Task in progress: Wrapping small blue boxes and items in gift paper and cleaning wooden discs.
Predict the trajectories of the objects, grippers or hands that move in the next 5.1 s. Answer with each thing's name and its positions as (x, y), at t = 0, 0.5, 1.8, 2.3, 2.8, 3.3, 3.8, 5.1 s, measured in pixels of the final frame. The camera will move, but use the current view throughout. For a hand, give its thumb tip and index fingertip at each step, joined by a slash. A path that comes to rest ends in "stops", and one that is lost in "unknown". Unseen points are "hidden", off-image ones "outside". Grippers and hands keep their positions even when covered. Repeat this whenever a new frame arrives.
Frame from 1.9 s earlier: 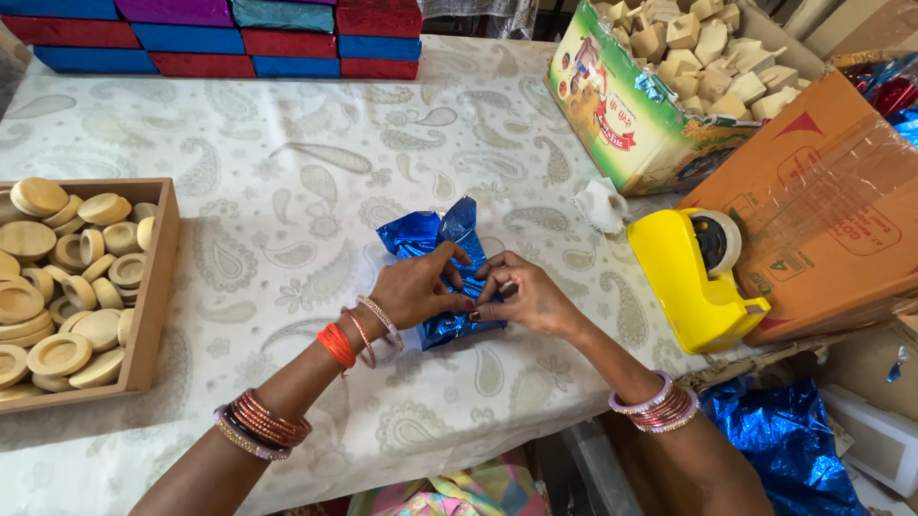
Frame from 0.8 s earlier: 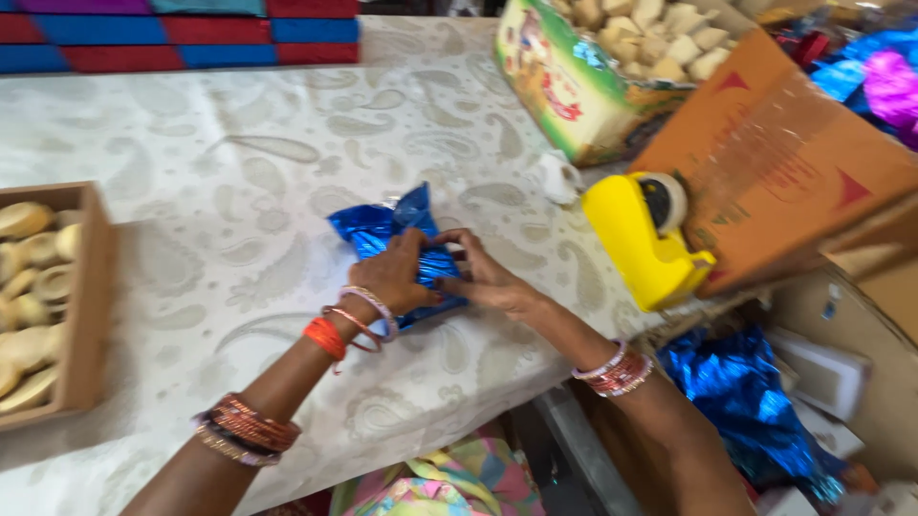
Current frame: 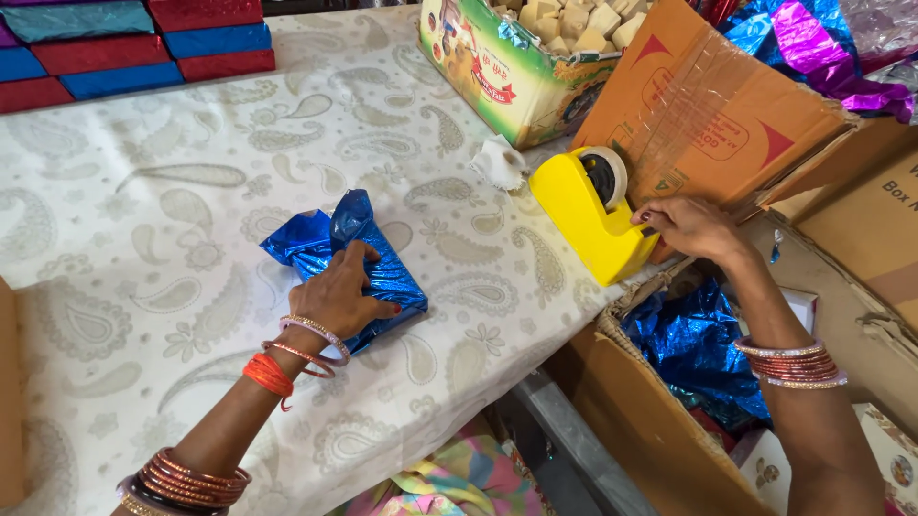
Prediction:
box wrapped in blue foil: (359, 277) (360, 278) (360, 276) (355, 276) (354, 277) (357, 278) (351, 283) (344, 288)
right hand: (647, 216)/(640, 216) (642, 224)/(637, 220) (665, 244)/(673, 228) (654, 243)/(670, 231) (649, 240)/(666, 224) (653, 242)/(668, 222) (635, 279)/(642, 256) (403, 310)/(398, 310)

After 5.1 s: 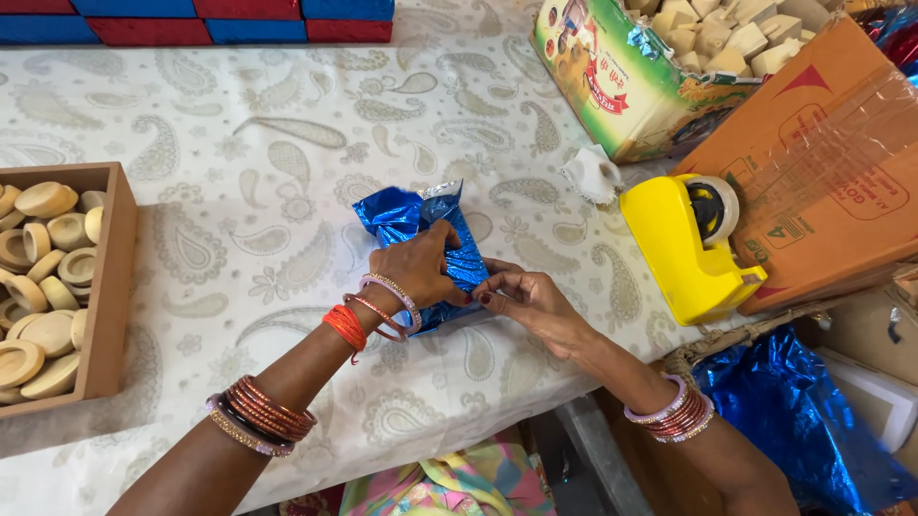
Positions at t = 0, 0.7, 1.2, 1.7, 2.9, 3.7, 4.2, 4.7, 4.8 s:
left hand: (465, 307)/(451, 247) (467, 308)/(454, 247) (468, 308)/(456, 249) (468, 309)/(454, 248) (467, 310)/(455, 250) (463, 296)/(459, 234) (421, 348)/(430, 310) (418, 331)/(422, 313) (417, 331)/(421, 310)
right hand: (483, 300)/(476, 299) (480, 301)/(473, 293) (479, 301)/(473, 285) (473, 288)/(493, 236) (473, 325)/(487, 250) (471, 312)/(471, 289) (471, 312)/(469, 291) (465, 322)/(475, 277) (461, 326)/(476, 272)

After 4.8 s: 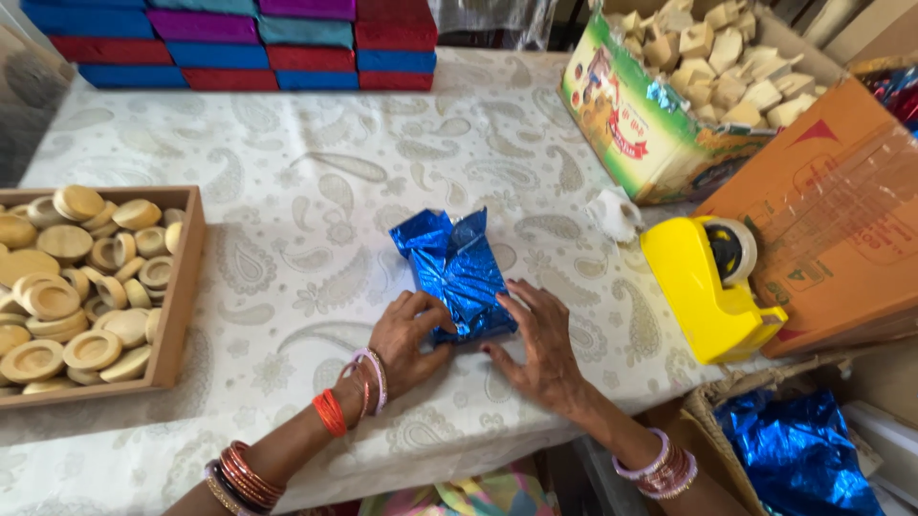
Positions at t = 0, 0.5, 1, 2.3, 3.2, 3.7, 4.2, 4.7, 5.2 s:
box wrapped in blue foil: (459, 281) (460, 286) (461, 267) (477, 277) (470, 274) (470, 291) stops
left hand: (443, 349)/(448, 330) (403, 274)/(399, 264) (404, 272)/(399, 238) (470, 309)/(452, 245) (474, 299)/(442, 238) (473, 308)/(443, 244) (451, 294)/(401, 231) (450, 298)/(420, 244) (451, 299)/(411, 244)
right hand: (485, 347)/(501, 296) (490, 274)/(498, 243) (492, 261)/(491, 231) (509, 309)/(505, 258) (541, 252)/(537, 246) (448, 250)/(391, 228) (505, 236)/(491, 219) (573, 257)/(566, 220) (490, 251)/(462, 211)

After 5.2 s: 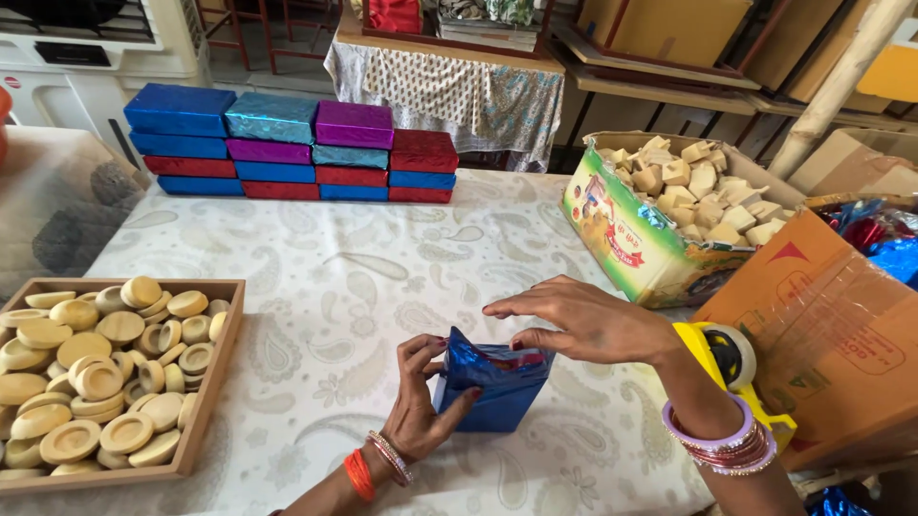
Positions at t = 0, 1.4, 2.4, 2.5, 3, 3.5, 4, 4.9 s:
box wrapped in blue foil: (492, 384) (500, 367) (486, 379) (484, 378) (487, 376) (490, 378) (490, 379) (496, 374)
left hand: (474, 393)/(440, 340) (479, 379)/(487, 344) (467, 396)/(500, 341) (465, 397)/(498, 342) (485, 402)/(502, 337) (477, 381)/(488, 330) (481, 381)/(490, 350) (491, 383)/(506, 369)
right hand: (514, 347)/(488, 312) (612, 272)/(599, 251) (520, 400)/(512, 355) (510, 404)/(505, 358) (516, 395)/(526, 337) (518, 379)/(527, 324) (522, 372)/(522, 350) (548, 341)/(542, 318)

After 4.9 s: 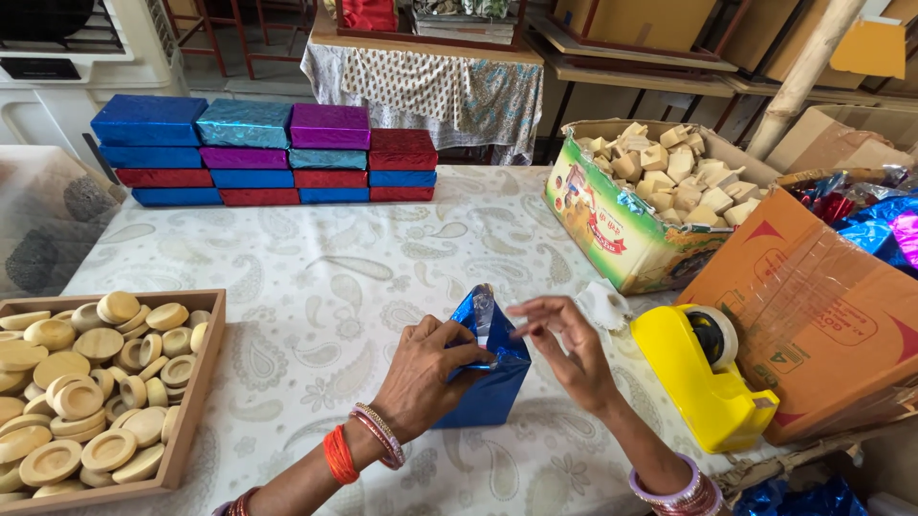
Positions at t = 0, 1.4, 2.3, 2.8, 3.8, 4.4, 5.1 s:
box wrapped in blue foil: (480, 368) (482, 379) (478, 380) (475, 389) (474, 376) (476, 379) (477, 385)
left hand: (476, 377)/(490, 363) (473, 376)/(491, 335) (474, 371)/(465, 346) (463, 387)/(466, 368) (473, 352)/(465, 345) (475, 351)/(456, 351) (479, 362)/(467, 345)
right hand: (530, 332)/(524, 310) (484, 330)/(469, 325) (522, 386)/(491, 334) (507, 386)/(501, 365) (504, 345)/(501, 341) (503, 344)/(504, 347) (503, 350)/(493, 343)

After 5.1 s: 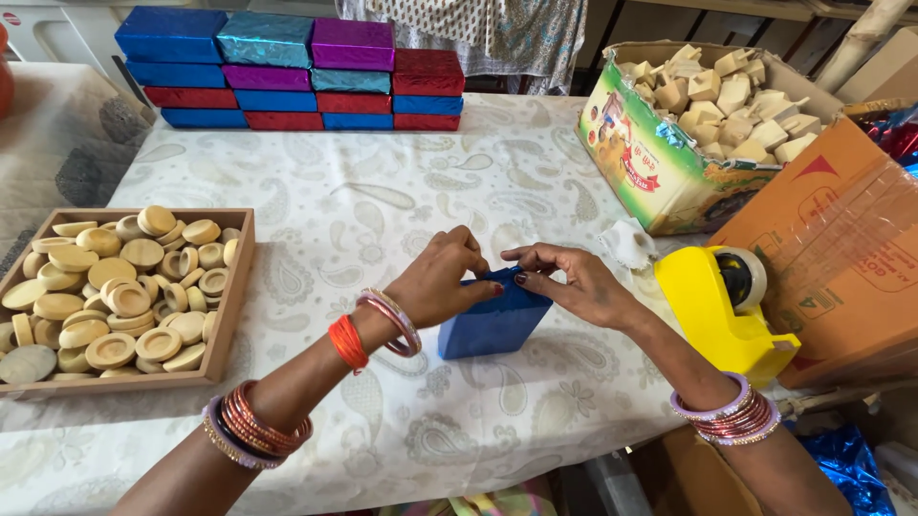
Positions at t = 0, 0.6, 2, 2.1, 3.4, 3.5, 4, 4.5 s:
box wrapped in blue foil: (493, 315) (491, 312) (491, 316) (490, 319) (474, 297) stops
left hand: (497, 293)/(486, 276) (493, 280)/(485, 257) (501, 297)/(483, 287) (498, 292)/(485, 286) (484, 324)/(478, 319) (482, 330)/(480, 326) (480, 341)/(481, 336) (475, 346)/(481, 301)
right hand: (522, 283)/(513, 276) (521, 280)/(517, 277) (521, 286)/(521, 277) (521, 290)/(521, 280) (510, 330)/(511, 321) (510, 341)/(510, 329) (504, 351)/(502, 322) (502, 336)/(503, 326)

